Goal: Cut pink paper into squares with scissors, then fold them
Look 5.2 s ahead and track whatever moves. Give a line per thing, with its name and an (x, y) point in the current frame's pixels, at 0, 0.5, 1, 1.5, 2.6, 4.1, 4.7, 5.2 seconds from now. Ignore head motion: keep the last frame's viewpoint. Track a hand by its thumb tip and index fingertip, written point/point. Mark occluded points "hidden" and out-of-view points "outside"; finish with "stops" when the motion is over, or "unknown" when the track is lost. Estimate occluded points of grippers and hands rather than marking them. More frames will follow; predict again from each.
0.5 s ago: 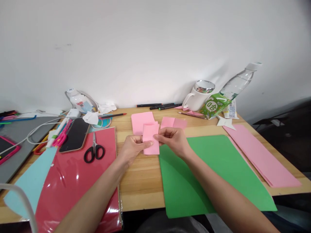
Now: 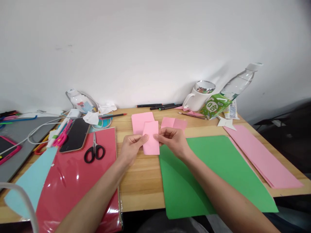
pink paper square: (151, 138) (156, 149) (155, 161) (155, 157) (163, 134) (152, 132) (153, 134) (152, 140)
left hand: (151, 137)/(150, 144) (154, 145)/(141, 154) (157, 153)/(141, 156) (155, 152)/(140, 158) (143, 131)/(147, 129) (151, 137)/(146, 124) (147, 136)/(140, 118) (143, 132)/(146, 127)
right hand: (154, 139)/(156, 137) (155, 141)/(155, 124) (155, 151)/(151, 147) (166, 133)/(165, 130) (169, 123)/(168, 124) (158, 139)/(154, 126) (164, 124)/(167, 134) (155, 136)/(155, 131)

